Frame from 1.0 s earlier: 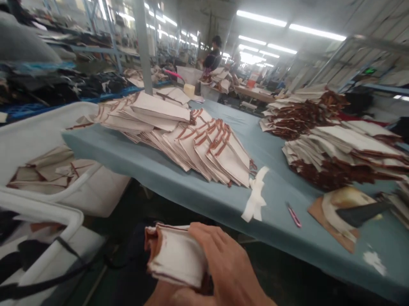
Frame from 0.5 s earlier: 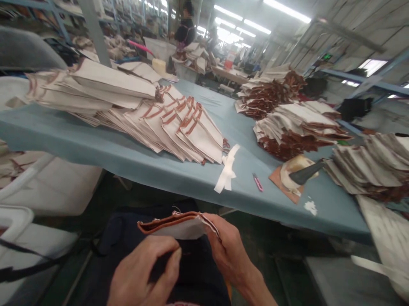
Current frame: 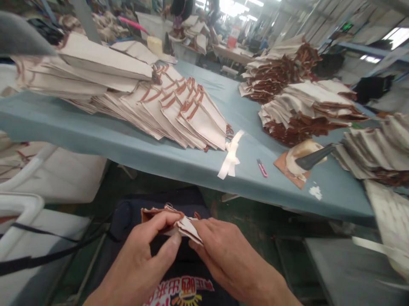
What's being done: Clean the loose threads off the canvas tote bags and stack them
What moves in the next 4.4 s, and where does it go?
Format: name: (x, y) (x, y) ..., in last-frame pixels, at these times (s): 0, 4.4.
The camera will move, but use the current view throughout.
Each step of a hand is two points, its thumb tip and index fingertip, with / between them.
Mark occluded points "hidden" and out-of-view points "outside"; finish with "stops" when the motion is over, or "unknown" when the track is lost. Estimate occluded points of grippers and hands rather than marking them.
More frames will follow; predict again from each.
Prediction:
cream canvas tote bag with brown lining: (179, 224) (200, 223)
left hand: (178, 232)/(186, 229) (197, 203)/(187, 215)
right hand: (192, 243)/(183, 237) (222, 186)/(226, 175)

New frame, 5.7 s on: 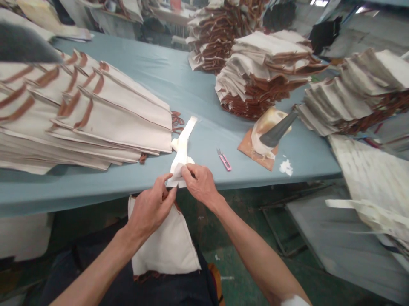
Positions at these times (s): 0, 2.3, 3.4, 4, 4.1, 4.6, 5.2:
cream canvas tote bag with brown lining: (164, 238) outside outside outside outside outside outside
white tape strip: (180, 167) (94, 238) outside outside outside outside outside
left hand: (172, 189)/(171, 178) (150, 259)/(164, 225) outside outside outside outside outside
right hand: (182, 168)/(186, 183) (76, 158)/(81, 169) outside outside outside outside outside

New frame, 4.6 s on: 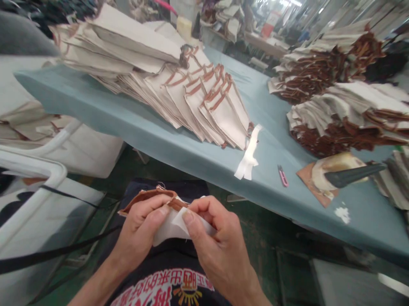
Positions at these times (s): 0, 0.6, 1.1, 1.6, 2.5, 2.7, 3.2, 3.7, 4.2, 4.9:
cream canvas tote bag with brown lining: (171, 219) (162, 219) (161, 216) (161, 217) (158, 220) (163, 235) (164, 242) (169, 267) (170, 255) (170, 262)
white tape strip: (183, 219) (176, 206) (180, 205) (178, 204) (168, 217) (163, 225) (172, 249) (169, 287) (164, 278) (160, 282)
left hand: (171, 205)/(179, 215) (166, 200)/(177, 207) (163, 200)/(173, 205) (165, 200)/(174, 206) (162, 208)/(156, 224) (155, 214)/(151, 224) (153, 223)/(146, 237) (153, 225)/(156, 247) (149, 224)/(165, 231) (142, 228)/(155, 222)
right hand: (182, 213)/(185, 224) (177, 196)/(181, 209) (176, 194)/(178, 204) (175, 193)/(175, 203) (162, 195)/(171, 212) (155, 199)/(172, 218) (172, 203)/(177, 204) (145, 236)/(168, 223) (156, 233)/(177, 233) (152, 247)/(179, 244)

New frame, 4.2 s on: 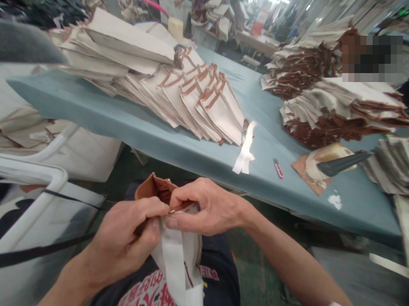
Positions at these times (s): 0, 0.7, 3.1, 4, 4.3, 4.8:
cream canvas tote bag with brown lining: (178, 242) (178, 248) (185, 232) (188, 236) (188, 241) (191, 244)
white tape strip: (174, 262) (170, 266) (143, 253) hidden hidden hidden
left hand: (156, 217)/(171, 222) (150, 221)/(162, 215) (142, 204)/(158, 201) (184, 201)/(182, 217) (183, 194)/(178, 215) unknown
right hand: (164, 223)/(183, 223) (162, 234)/(185, 232) (210, 203)/(216, 214) (207, 194)/(202, 204) (196, 207)/(198, 208) (195, 211)/(200, 214)

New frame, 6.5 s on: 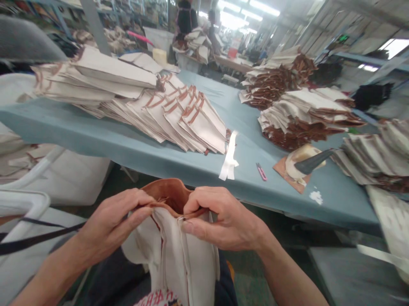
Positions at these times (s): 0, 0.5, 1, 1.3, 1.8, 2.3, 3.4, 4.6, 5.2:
cream canvas tote bag with brown lining: (178, 248) (172, 255) (164, 255) (165, 255) (164, 256) (162, 255) (161, 257) (158, 252) (160, 249)
left hand: (144, 205)/(155, 209) (163, 221)/(165, 236) (168, 225)/(156, 236) (170, 226)/(159, 236) (160, 223)/(157, 235) (158, 224)/(152, 246) (157, 222)/(149, 241) (155, 221)/(154, 236) (151, 222)/(158, 234)
right hand: (178, 227)/(193, 230) (162, 231)/(185, 224) (160, 235)/(179, 224) (161, 235)/(179, 223) (163, 233)/(175, 223) (170, 225)/(174, 231) (172, 219)/(167, 223) (166, 212)/(165, 214) (162, 217)/(160, 225)

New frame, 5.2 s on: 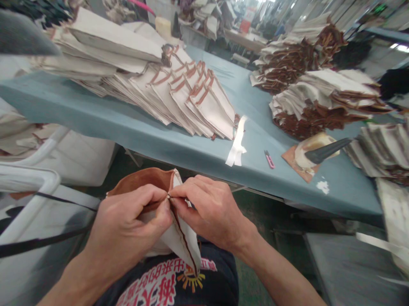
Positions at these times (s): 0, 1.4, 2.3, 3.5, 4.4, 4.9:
cream canvas tote bag with brown lining: (171, 225) (167, 225) (174, 219) (199, 202) (196, 207) (198, 201)
left hand: (162, 200)/(168, 212) (168, 198)/(159, 218) (170, 198)/(174, 208) (194, 192)/(199, 200) (204, 192)/(192, 199) (198, 189)/(201, 200)
right hand: (172, 195)/(170, 203) (169, 198)/(176, 207) (182, 200)/(177, 205) (205, 184)/(205, 194) (200, 191)/(204, 194) (205, 187)/(201, 193)

